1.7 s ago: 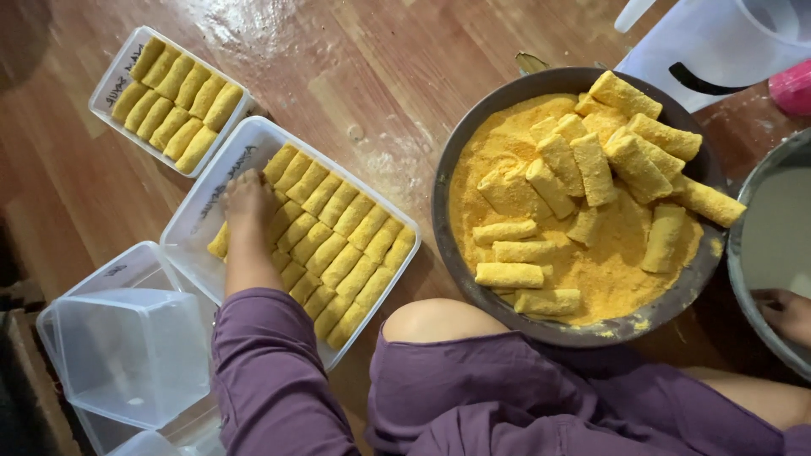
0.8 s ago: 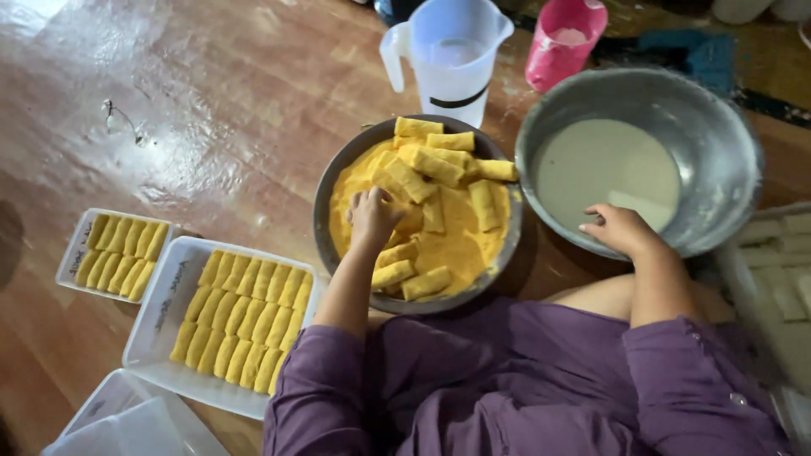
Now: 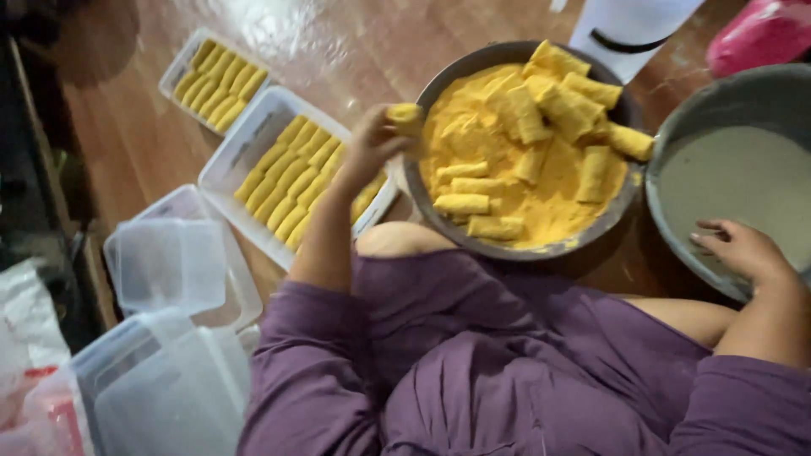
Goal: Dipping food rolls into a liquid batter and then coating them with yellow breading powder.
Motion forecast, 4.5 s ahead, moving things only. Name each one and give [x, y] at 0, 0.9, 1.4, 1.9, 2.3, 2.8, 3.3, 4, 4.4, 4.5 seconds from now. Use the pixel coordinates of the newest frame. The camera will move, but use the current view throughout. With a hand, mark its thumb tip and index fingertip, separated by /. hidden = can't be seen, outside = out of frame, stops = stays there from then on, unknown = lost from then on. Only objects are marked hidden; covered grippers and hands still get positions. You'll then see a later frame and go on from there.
yellow breaded roll: [403, 118] [350, 217] [327, 262] stops
yellow breaded roll: [461, 203] [461, 203] [484, 189] [308, 209] [321, 250] stops
yellow breaded roll: [495, 228] [495, 228] [495, 228] [495, 228] [495, 228] [495, 228] [506, 206] [313, 235] [308, 245] [306, 245]
left hand: [410, 143]/[405, 121] [375, 199]/[377, 205] [473, 215]/[479, 204] [322, 221]/[311, 205] [328, 257]/[324, 242] [482, 215]/[493, 203] [512, 218]/[520, 192] [317, 240]/[311, 216] [306, 244]/[310, 233] [317, 230]/[309, 230]
right hand: [692, 235]/[699, 227] [690, 234]/[700, 226] [708, 232]/[712, 222] [687, 244]/[695, 237] [694, 252]/[696, 245] [680, 236]/[690, 226] [692, 236]/[696, 225] [694, 248]/[697, 239] [694, 252]/[693, 246] [687, 249]/[687, 242]

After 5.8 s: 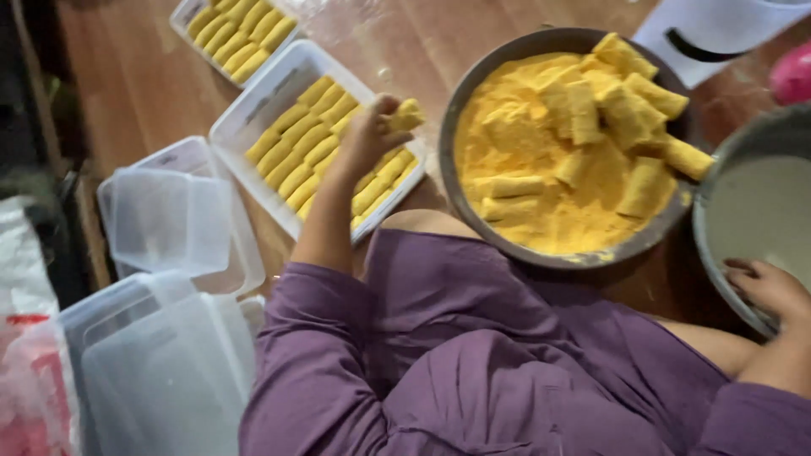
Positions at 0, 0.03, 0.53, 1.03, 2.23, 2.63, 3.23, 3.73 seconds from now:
yellow breaded roll: [403, 118] [383, 122] [311, 194] stops
yellow breaded roll: [516, 186] [516, 186] [516, 186] [516, 186] [339, 135] [300, 186] stops
yellow breaded roll: [511, 208] [511, 208] [511, 208] [511, 208] [511, 208] [511, 208] [511, 208] [536, 209]
left hand: [415, 135]/[400, 112] [394, 139]/[380, 116] [321, 200]/[314, 177] [525, 171]/[519, 166] [353, 149]/[349, 126] [312, 188]/[308, 175] [462, 167]/[464, 142] [531, 222]/[544, 198]
right hand: [727, 271]/[723, 263] [728, 271]/[725, 263] [721, 270]/[719, 266] [717, 254]/[724, 248] unknown

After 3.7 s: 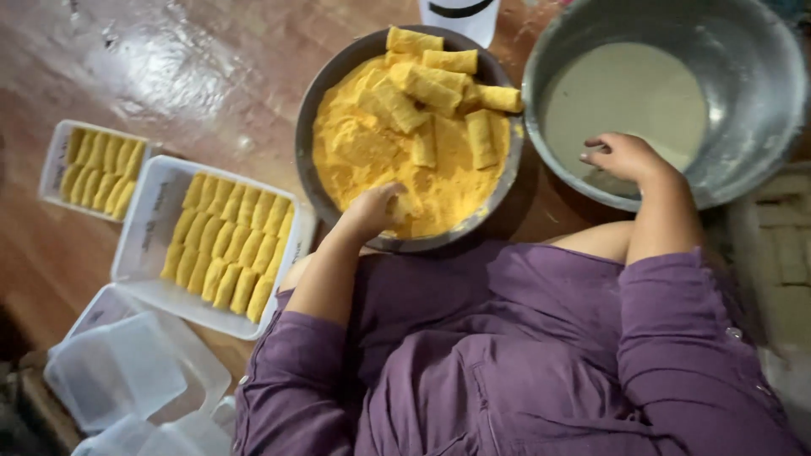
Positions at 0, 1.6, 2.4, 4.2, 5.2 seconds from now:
yellow breaded roll: [397, 206] [199, 272] [192, 273] stops
yellow breaded roll: hidden hidden [385, 194] [179, 264] [169, 263]
left hand: [400, 219]/[403, 193] [180, 258]/[198, 263] [385, 209]/[381, 193] [185, 261]/[184, 262] [380, 169]/[375, 150]
right hand: [583, 157]/[588, 145] [603, 162]/[609, 159] [585, 167]/[590, 156] [629, 166]/[622, 156] [568, 159]/[578, 149]

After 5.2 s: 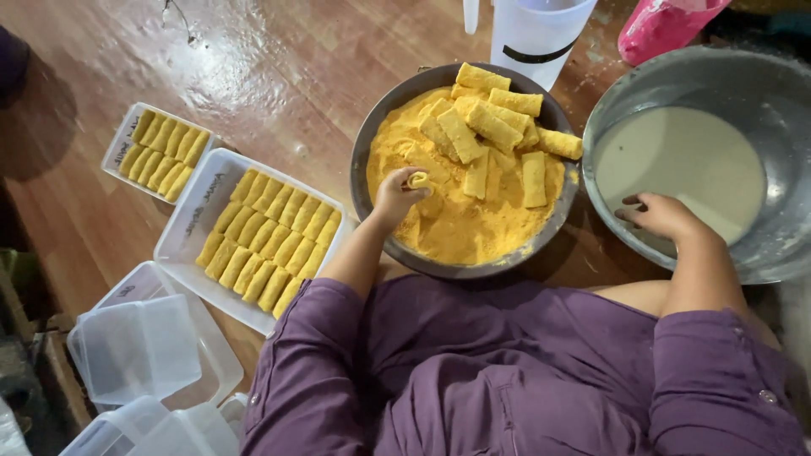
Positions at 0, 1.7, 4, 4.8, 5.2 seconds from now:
yellow breaded roll: [419, 185] [201, 248] hidden [200, 253] [200, 253]
yellow breaded roll: [391, 172] [391, 172] [192, 240] [190, 248] [190, 248]
yellow breaded roll: hidden hidden hidden [435, 129] [306, 164]
left hand: [429, 193]/[427, 175] [196, 239]/[190, 233] [190, 240]/[194, 231] [444, 144]/[428, 133] [318, 180]/[310, 158]
right hand: [616, 211]/[626, 203] [665, 225]/[663, 217] [664, 229]/[664, 220] [617, 208]/[622, 205] [615, 212]/[620, 208]

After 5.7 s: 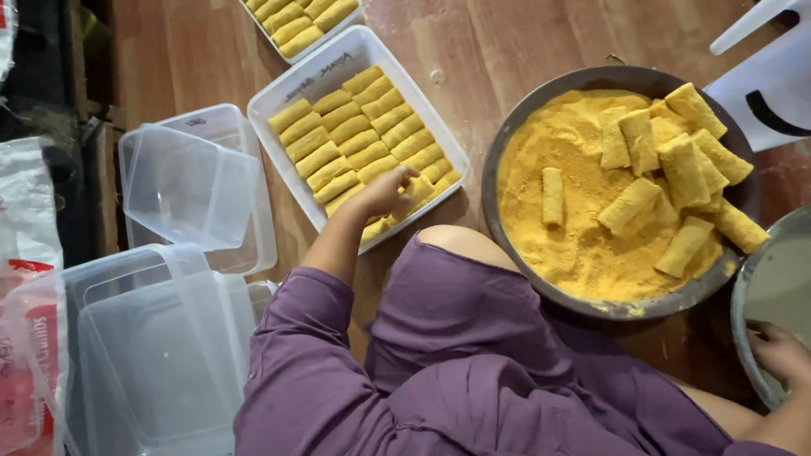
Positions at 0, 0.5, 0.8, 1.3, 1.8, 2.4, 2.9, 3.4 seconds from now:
yellow breaded roll: [553, 196] [553, 196] [553, 194] [516, 149] [401, 189] [382, 185] stops
yellow breaded roll: [629, 205] [629, 205] [629, 205] [629, 205] [629, 205] [629, 205] [637, 205] [419, 141]
left hand: [409, 198]/[417, 178] [441, 174]/[446, 166] [587, 193]/[542, 175] [521, 176]/[531, 148] [399, 197]/[404, 186] [580, 185]/[577, 173] [641, 214]/[654, 180] [430, 151]/[430, 125]
right hand: [743, 328]/[747, 325] [743, 322]/[734, 318] [762, 322]/[759, 319] [755, 328]/[751, 321] [744, 336]/[738, 334] [731, 318]/[725, 314] [752, 317]/[745, 315] [735, 335]/[721, 329]

